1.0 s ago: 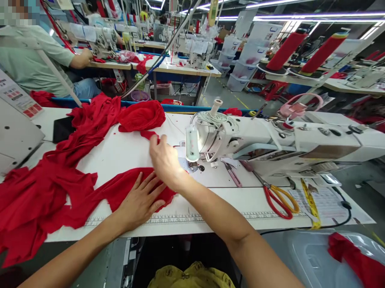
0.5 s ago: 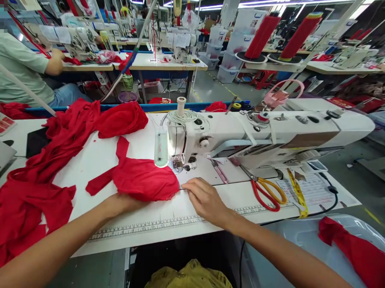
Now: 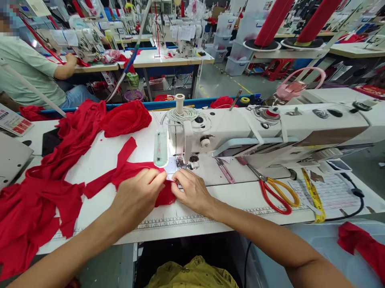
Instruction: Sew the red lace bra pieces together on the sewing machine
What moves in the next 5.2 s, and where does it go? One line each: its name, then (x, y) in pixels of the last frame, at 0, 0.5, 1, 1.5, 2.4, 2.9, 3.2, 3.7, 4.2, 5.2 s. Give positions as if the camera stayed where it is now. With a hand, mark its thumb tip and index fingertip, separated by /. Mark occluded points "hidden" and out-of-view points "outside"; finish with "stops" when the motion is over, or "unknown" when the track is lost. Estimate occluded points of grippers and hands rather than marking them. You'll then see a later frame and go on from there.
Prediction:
red lace bra piece: (143, 178) (145, 204) (150, 208) (152, 206) (150, 206) (149, 208) stops
left hand: (157, 185)/(163, 181) (154, 177)/(153, 187) (162, 178)/(164, 185) (162, 180)/(167, 175) (163, 185)/(165, 181) (166, 186)/(166, 189) (165, 185)/(166, 188) (163, 185)/(165, 190) (163, 186)/(166, 189) (164, 186)/(169, 187)
right hand: (177, 182)/(175, 185) (171, 191)/(165, 193) (174, 185)/(167, 181) (175, 183)/(168, 184) (176, 188)/(165, 189) (172, 185)/(170, 187) (171, 185)/(170, 186) (174, 189)/(166, 191) stops

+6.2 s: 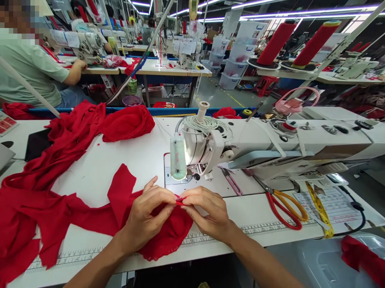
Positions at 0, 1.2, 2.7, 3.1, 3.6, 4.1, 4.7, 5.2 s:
red lace bra piece: (161, 230) (161, 234) (159, 236) (141, 239) (148, 220) (137, 207) (138, 183) (146, 174)
left hand: (171, 202)/(176, 206) (172, 202)/(172, 208) (175, 199)/(165, 193) (166, 199)/(163, 208) (177, 189)/(176, 194) (175, 204)/(181, 193) (173, 198)/(178, 194) (173, 189)/(179, 186)
right hand: (186, 204)/(181, 205) (184, 204)/(182, 205) (183, 201)/(184, 191) (170, 206)/(172, 193) (198, 191)/(186, 191) (196, 196)/(183, 196) (195, 195)/(182, 193) (202, 187)/(187, 181)

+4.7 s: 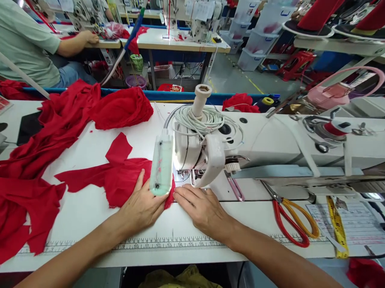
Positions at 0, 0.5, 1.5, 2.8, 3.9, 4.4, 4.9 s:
red lace bra piece: (125, 181) (136, 169) (134, 165) (132, 171) stops
left hand: (163, 198)/(170, 194) (165, 187)/(173, 184) unknown
right hand: (187, 198)/(174, 195) (196, 190)/(181, 181) (197, 191)/(179, 179) (193, 189)/(180, 183) (199, 187)/(189, 193) (201, 189)/(182, 183) (203, 191)/(193, 196)

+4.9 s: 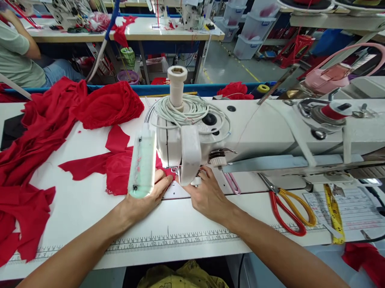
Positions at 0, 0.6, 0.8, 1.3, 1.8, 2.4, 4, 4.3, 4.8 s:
red lace bra piece: (120, 170) (119, 170) (119, 170) (120, 169) (120, 171) (119, 171) (119, 172) (119, 171) (114, 165)
thin metal tweezers: hidden hidden hidden hidden hidden hidden hidden (210, 180) (183, 181)
left hand: (164, 181)/(170, 178) (160, 184)/(174, 176) stops
right hand: (198, 186)/(187, 192) (197, 185)/(187, 189) (195, 186)/(185, 190) (197, 185)/(175, 180) (196, 186)/(174, 179) (200, 179)/(187, 177) (251, 172)/(245, 178) (224, 197)/(215, 189) (194, 196)/(188, 193)

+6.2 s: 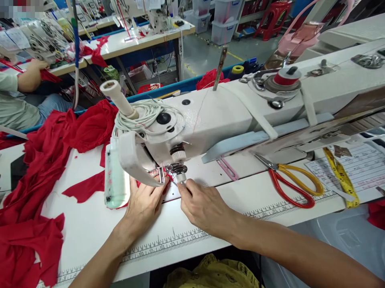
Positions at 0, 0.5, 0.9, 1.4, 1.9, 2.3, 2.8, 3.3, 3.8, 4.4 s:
red lace bra piece: (99, 181) (104, 180) (112, 184) (114, 185) (116, 184) (116, 185) (116, 183) stops
right hand: (186, 196)/(180, 188) (193, 194)/(186, 190) (191, 193)/(184, 188) (188, 193)/(186, 192) (187, 192)/(188, 196) (184, 195)/(183, 196) (183, 193)/(179, 190) (182, 192)/(178, 186) (184, 193)/(180, 189) (188, 192)/(184, 195)

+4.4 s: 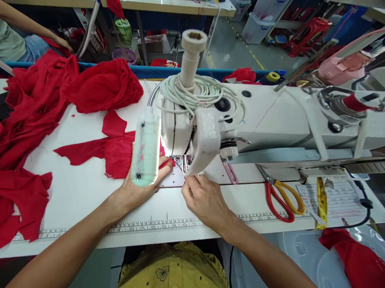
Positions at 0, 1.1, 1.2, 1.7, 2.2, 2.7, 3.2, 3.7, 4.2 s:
left hand: (158, 173)/(170, 164) (164, 160)/(164, 164) (164, 160)/(164, 164) (163, 159)/(163, 166) (164, 159)/(163, 166) (163, 160)/(158, 170) (164, 160)/(164, 166) (165, 163)/(166, 169) (164, 163)/(167, 167)
right hand: (191, 182)/(184, 184) (193, 181)/(184, 171) (193, 181)/(185, 170) (193, 179)/(186, 172) (195, 177)/(189, 170) (196, 177)/(189, 170) (195, 177)/(187, 168) (195, 177)/(190, 171) (197, 180)/(190, 174)

